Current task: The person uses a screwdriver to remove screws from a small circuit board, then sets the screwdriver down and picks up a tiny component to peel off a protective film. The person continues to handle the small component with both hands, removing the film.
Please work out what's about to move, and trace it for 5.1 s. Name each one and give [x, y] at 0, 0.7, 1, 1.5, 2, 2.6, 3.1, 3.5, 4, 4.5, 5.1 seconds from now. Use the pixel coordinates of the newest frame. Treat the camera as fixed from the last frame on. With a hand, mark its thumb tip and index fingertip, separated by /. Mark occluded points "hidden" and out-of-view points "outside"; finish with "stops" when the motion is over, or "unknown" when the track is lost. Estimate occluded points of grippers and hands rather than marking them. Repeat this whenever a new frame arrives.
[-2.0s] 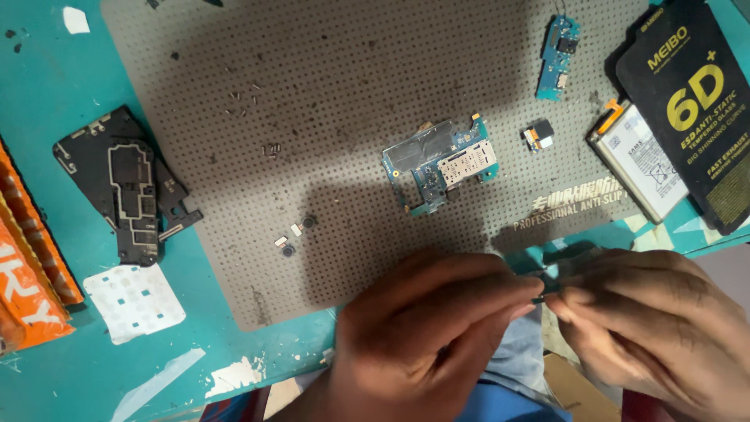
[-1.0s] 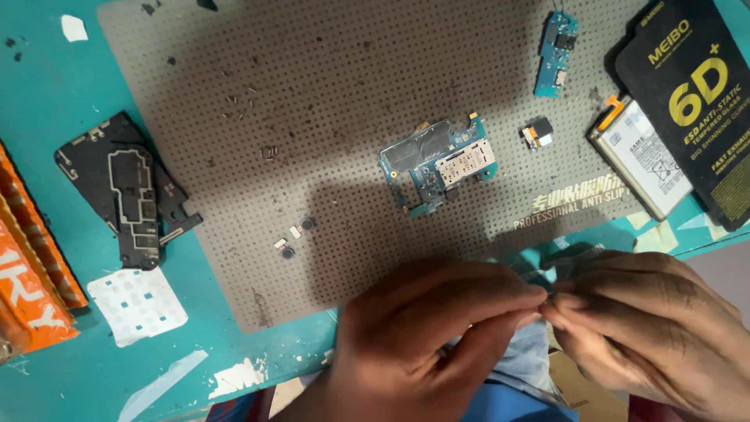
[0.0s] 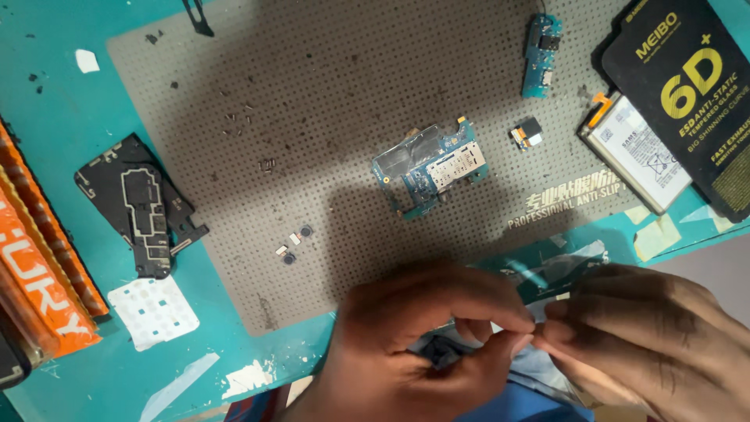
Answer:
tiny black phone component: [534, 332] [540, 333] [537, 329] [538, 321] [530, 321] [519, 319] [508, 325] [523, 326] [525, 327] [526, 327] hidden
left hand: [523, 348]/[517, 322] [525, 349]/[524, 322] [521, 338]/[526, 310] [511, 331]/[521, 309] [507, 329]/[515, 308] [499, 338]/[497, 297] [494, 330]/[501, 306] [501, 331]/[502, 309] [500, 333]/[507, 308] [507, 335]/[508, 307] [505, 341]/[506, 318]
right hand: [548, 366]/[551, 326] [543, 363]/[565, 329] [554, 370]/[561, 320] [550, 329]/[569, 306] [545, 336]/[564, 297] [537, 333]/[547, 314] [538, 331]/[549, 306] [533, 330]/[553, 308] [539, 329]/[550, 305] [543, 331]/[547, 299] [558, 382]/[545, 315]

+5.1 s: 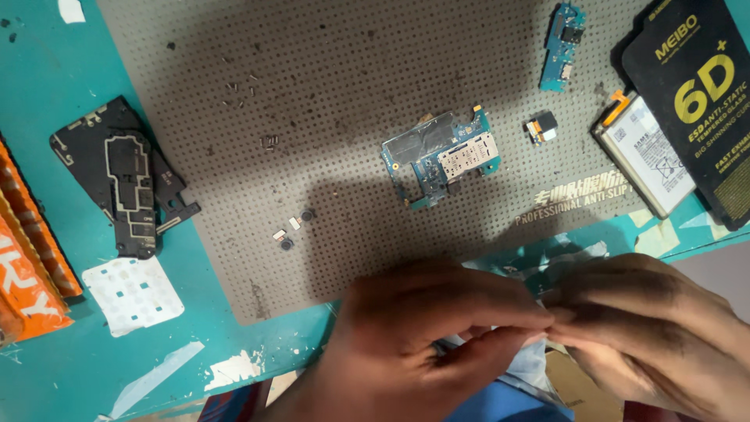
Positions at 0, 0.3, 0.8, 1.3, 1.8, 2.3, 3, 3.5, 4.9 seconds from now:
tiny black phone component: hidden hidden hidden [543, 324] [546, 322] [545, 323] [547, 324] [538, 322] [528, 322]
left hand: [535, 336]/[541, 312] [520, 347]/[534, 326] [511, 326]/[521, 309] [528, 322]/[533, 300] [534, 325]/[533, 304] [535, 333]/[536, 306] [537, 330]/[544, 304] [507, 339]/[513, 321] [505, 331]/[507, 311]
right hand: [575, 379]/[566, 310] [597, 394]/[555, 309] [547, 324]/[559, 294] [552, 316]/[560, 294] [550, 314]/[562, 298] [553, 319]/[564, 297] [556, 324]/[567, 296] [557, 323]/[565, 297] [525, 325]/[550, 308]

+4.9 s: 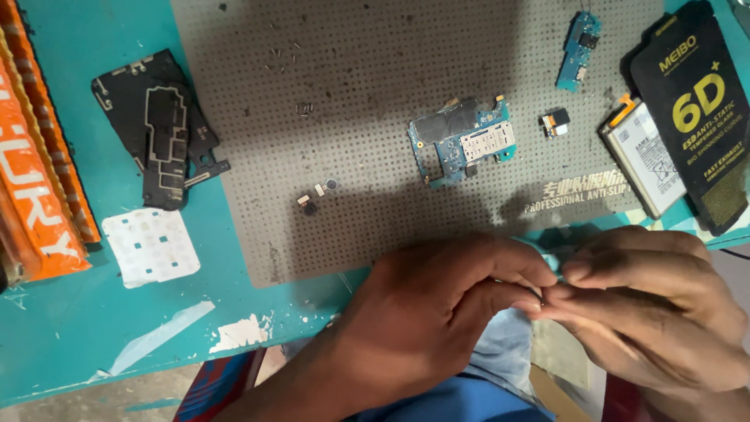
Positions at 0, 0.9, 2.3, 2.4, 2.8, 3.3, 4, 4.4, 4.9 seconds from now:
tiny black phone component: [543, 295] [542, 293] [546, 306] [548, 308] [570, 325] [574, 326] [576, 330] [579, 323] [577, 322]
left hand: [529, 296]/[532, 276] [522, 293]/[544, 268] [525, 291]/[539, 285] [519, 295]/[537, 286] [555, 333]/[558, 314] [555, 342]/[554, 327] [544, 339]/[552, 329] [545, 328]/[556, 319] [542, 322]/[554, 319]
right hand: [532, 306]/[560, 287] [536, 304]/[568, 279] [540, 313]/[565, 312] [530, 315]/[558, 316] [574, 335]/[572, 321] [584, 344]/[616, 323] [560, 338]/[594, 300] [573, 336]/[612, 299] [566, 350]/[603, 317]

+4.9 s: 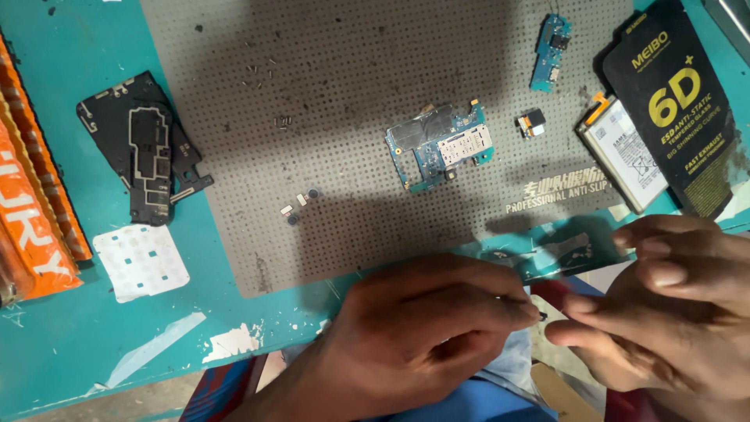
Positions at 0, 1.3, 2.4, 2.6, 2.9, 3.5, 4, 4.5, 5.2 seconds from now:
tiny black phone component: [541, 316] [539, 313] [529, 295] stops
left hand: [511, 319]/[517, 314] [515, 314]/[524, 302] [521, 302]/[524, 278] [518, 301]/[522, 277] [517, 303]/[524, 279] [515, 299]/[517, 274] [522, 301]/[519, 274] [509, 297]/[526, 271] [505, 300]/[528, 274]
right hand: [548, 346]/[579, 312] [534, 349]/[550, 290] [517, 304]/[542, 290] [528, 310]/[543, 289] [524, 298]/[543, 280] [523, 306]/[540, 284] [525, 305]/[542, 285] [531, 307]/[543, 284] [531, 308]/[541, 282]

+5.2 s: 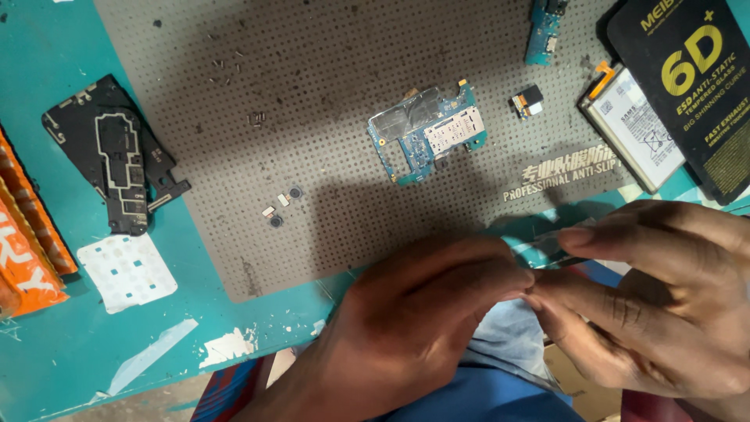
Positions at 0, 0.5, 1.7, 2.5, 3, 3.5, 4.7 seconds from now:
tiny black phone component: [527, 290] hidden [542, 320] hidden hidden hidden hidden
left hand: [500, 297]/[520, 272] [507, 307]/[531, 284] [532, 336]/[517, 319] [521, 315]/[524, 291] [532, 314]/[543, 278] [522, 306]/[536, 280] [520, 311]/[533, 283]
right hand: [538, 300]/[545, 274] [536, 301]/[551, 270] [529, 309]/[542, 295] [573, 351]/[547, 288] [541, 315]/[555, 281] [538, 320]/[550, 283] [541, 294]/[555, 269]

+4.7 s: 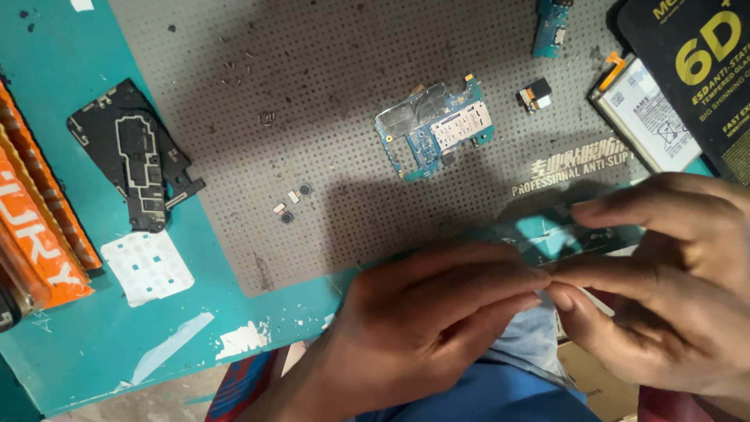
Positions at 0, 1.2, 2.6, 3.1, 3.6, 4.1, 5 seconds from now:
left hand: [523, 306]/[534, 278] [532, 318]/[551, 294] [516, 300]/[533, 267] [511, 283]/[521, 262] [485, 275]/[520, 266] [498, 268]/[523, 258] [499, 270]/[518, 256]
right hand: [548, 289]/[563, 264] [558, 307]/[571, 268] [557, 295]/[575, 270] [556, 293]/[566, 269] [563, 300]/[564, 273] [555, 294]/[558, 265] [554, 287]/[563, 259]

